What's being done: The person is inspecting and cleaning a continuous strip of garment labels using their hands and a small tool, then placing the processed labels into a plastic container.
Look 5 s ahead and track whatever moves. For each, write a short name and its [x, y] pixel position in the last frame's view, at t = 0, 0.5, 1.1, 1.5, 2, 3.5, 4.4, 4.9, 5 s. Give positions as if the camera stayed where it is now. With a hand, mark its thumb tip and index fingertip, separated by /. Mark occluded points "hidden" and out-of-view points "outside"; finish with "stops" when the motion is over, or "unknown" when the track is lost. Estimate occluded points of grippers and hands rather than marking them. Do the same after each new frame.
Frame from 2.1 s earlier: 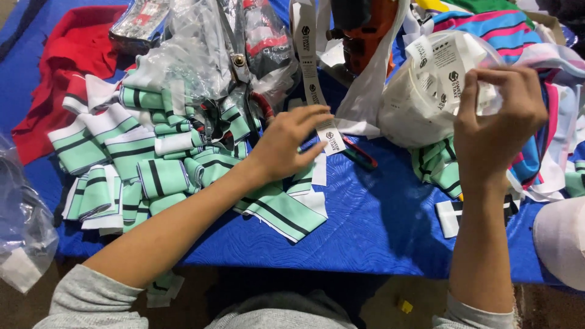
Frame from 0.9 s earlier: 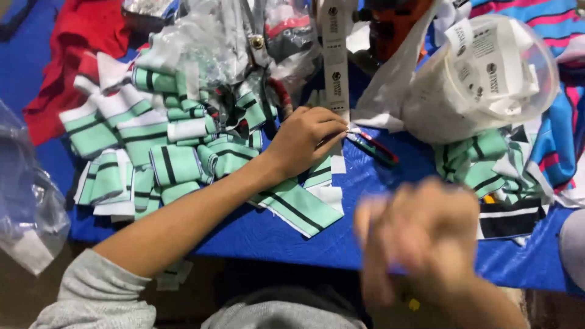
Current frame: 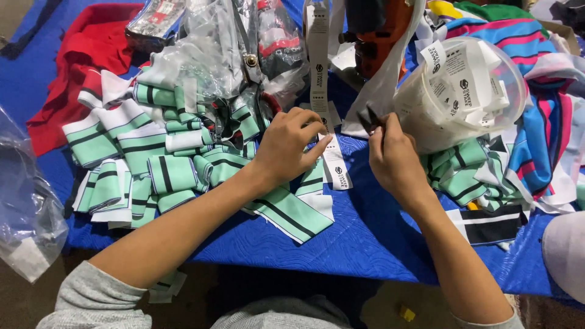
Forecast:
long white printed label strip: [320, 96] [322, 93] [322, 92] [326, 95] [324, 89] [326, 117] stops
small thread snips: [371, 122] [356, 152] [355, 144] [361, 144] [363, 138] [350, 166] hidden hidden hidden
left hand: [331, 139]/[325, 131] [326, 140]/[323, 126] [324, 127]/[320, 100] [331, 135]/[323, 97] [335, 139]/[335, 107] [324, 162]/[336, 145] [330, 178]/[348, 155] stops
right hand: [379, 129]/[378, 129] [343, 152]/[345, 146] [338, 146]/[339, 142] [333, 148]/[336, 152] [339, 140]/[341, 151] [361, 169]/[340, 161] [347, 173]/[345, 193] stops

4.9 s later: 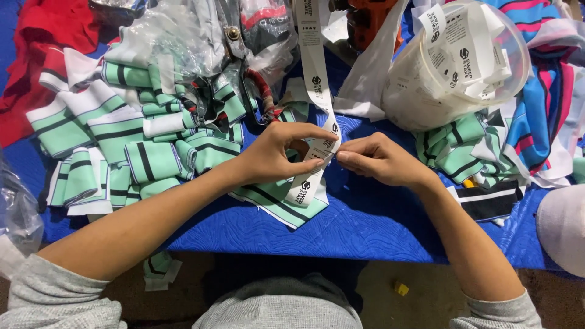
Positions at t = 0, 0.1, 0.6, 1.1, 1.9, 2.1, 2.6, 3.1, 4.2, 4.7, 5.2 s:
right hand: [337, 154]/[338, 177] [337, 153]/[338, 177] [337, 153]/[343, 179] [337, 153]/[351, 178] [335, 154]/[342, 177] [334, 154]/[344, 178] stops

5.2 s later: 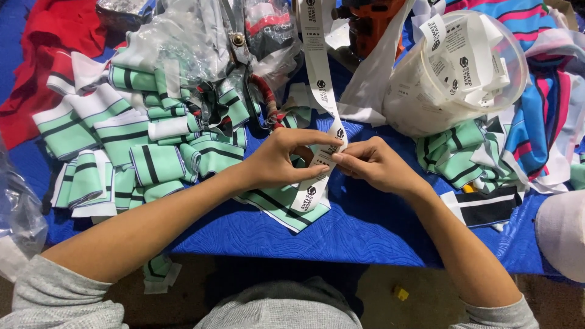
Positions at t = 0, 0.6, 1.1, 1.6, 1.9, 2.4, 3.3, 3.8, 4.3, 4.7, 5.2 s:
long white printed label strip: [324, 97] [325, 95] [314, 94] [314, 82] [317, 82] [316, 89] [315, 75] [305, 87] [307, 98] [314, 101] [323, 123]
small thread snips: hidden hidden [347, 129] [357, 137] [364, 142] [364, 142] hidden hidden [351, 139] [360, 121] [361, 130]
short white label piece: hidden hidden hidden [326, 148] [463, 80] [464, 55] [478, 68] stops
left hand: [327, 168]/[346, 141] [328, 169]/[346, 142] [317, 143]/[325, 112] [326, 144]/[330, 105] [320, 137]/[326, 131] [324, 169]/[337, 140] [310, 121]/[310, 95] [302, 115]/[302, 85] [308, 125]/[301, 80] [314, 142]/[298, 81] [334, 181]/[339, 164]
right hand: [330, 158]/[350, 182] [328, 158]/[346, 182] [348, 133]/[338, 128] [333, 154]/[342, 154] [447, 86]/[455, 85] [453, 61]/[444, 77] [327, 150]/[319, 148] [320, 162]/[319, 137] [336, 145]/[342, 130] [368, 125]/[371, 125] [331, 142]/[336, 143]

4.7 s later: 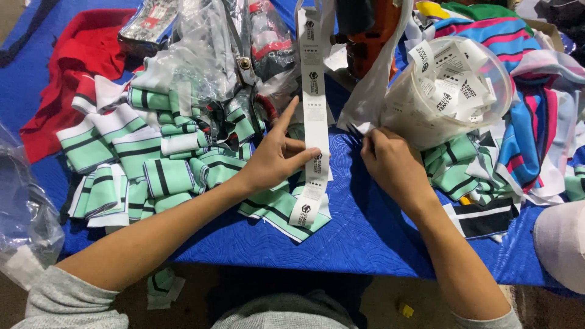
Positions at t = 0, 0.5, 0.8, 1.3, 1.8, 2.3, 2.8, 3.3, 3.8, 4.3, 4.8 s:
long white printed label strip: [314, 117] [324, 138] [320, 138] [314, 136] [304, 140] [313, 143] [322, 144] stops
small thread snips: [358, 135] [359, 144] [352, 151] [350, 161] [338, 144] [336, 151] [330, 158] stops
left hand: [315, 155]/[300, 99] [335, 191]/[339, 176] [320, 151]/[310, 118] [322, 162]/[325, 132] [306, 142]/[316, 132] [316, 156]/[330, 131] [318, 165]/[332, 136] stops
right hand: [366, 140]/[369, 139] [332, 155]/[336, 156] [322, 161]/[325, 164] [331, 171]/[326, 175] [345, 141]/[327, 155] [343, 154]/[329, 155] [335, 163]/[322, 168] [332, 164]/[328, 180] [330, 162]/[337, 185] [330, 162]/[342, 187] [330, 162]/[345, 187]

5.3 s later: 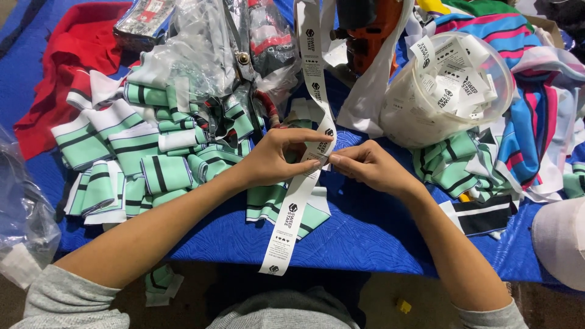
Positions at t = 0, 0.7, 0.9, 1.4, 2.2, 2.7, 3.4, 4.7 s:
long white printed label strip: [322, 143] [322, 143] [323, 143] [325, 142] [325, 143] [326, 142] [327, 139] [312, 83]
small thread snips: [328, 156] [328, 156] [328, 156] [326, 155] [325, 156] [325, 155] [324, 155] [347, 153]
left hand: [317, 168]/[332, 137] [318, 168]/[333, 137] [318, 168]/[331, 137] [318, 167]/[332, 138] [319, 167]/[333, 138] [319, 166]/[334, 138] [319, 167]/[334, 140] [316, 144]/[318, 108]
right hand: [330, 158]/[328, 179] [330, 160]/[321, 173] [330, 160]/[319, 167] [328, 158]/[323, 173] [325, 157]/[329, 181] [324, 156]/[331, 181] [322, 156]/[334, 182] [322, 167]/[326, 161]

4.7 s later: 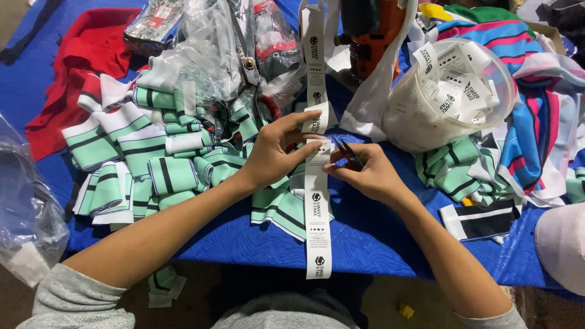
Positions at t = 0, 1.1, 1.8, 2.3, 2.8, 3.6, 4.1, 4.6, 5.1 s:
small thread snips: [350, 155] [388, 149] [441, 117] [445, 114] [437, 118] [487, 97] [488, 92] [444, 95] [462, 112]
longer white label piece: [317, 208] [338, 133] [410, 91] [412, 95] [416, 100] [459, 88] [449, 93] [443, 81] [439, 85]
left hand: [319, 146]/[322, 111] [324, 154]/[327, 146] [327, 166]/[335, 146] [327, 165]/[329, 155] [326, 178]/[333, 159] [322, 162]/[327, 154] [325, 166]/[325, 162] [328, 167]/[326, 166] [330, 176]/[331, 171]
right hand: [325, 169]/[329, 163] [361, 133]/[357, 129] [430, 105]/[445, 131] [441, 105]/[448, 113] [432, 107]/[441, 116] [477, 82]/[487, 87] [484, 68]/[498, 87] [438, 91]/[440, 98] [460, 97]/[452, 75]

